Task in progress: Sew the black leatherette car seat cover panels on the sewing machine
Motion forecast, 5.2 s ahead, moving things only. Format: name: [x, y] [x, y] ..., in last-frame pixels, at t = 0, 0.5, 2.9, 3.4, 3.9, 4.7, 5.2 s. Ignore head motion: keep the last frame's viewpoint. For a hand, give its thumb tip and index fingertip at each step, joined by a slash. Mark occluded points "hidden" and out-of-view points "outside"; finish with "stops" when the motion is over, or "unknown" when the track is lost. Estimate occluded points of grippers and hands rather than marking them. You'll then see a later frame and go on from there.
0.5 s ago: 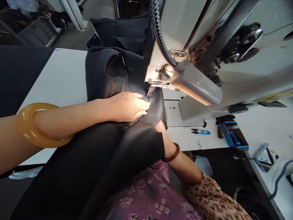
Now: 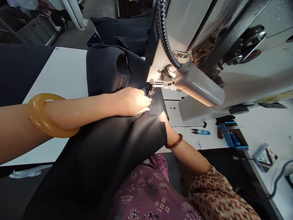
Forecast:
black leatherette car seat cover: hidden [124, 127] [121, 107] [121, 104] [127, 109] [124, 107] [124, 104]

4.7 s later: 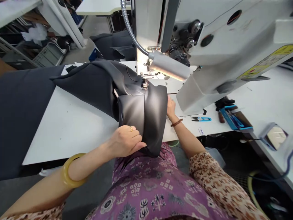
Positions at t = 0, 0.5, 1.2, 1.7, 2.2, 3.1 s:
black leatherette car seat cover: [124, 101] [122, 96] [122, 97] [121, 93] stops
left hand: [147, 144]/[135, 145] [166, 160]/[147, 152] [137, 106]/[143, 99] [135, 98]/[142, 95] [135, 91]/[140, 93] [131, 111]/[144, 113]
right hand: [169, 96]/[169, 104] [154, 102]/[151, 106] [155, 103]/[151, 106] [155, 97]/[153, 101] [157, 97]/[151, 102] [156, 103]/[150, 108]

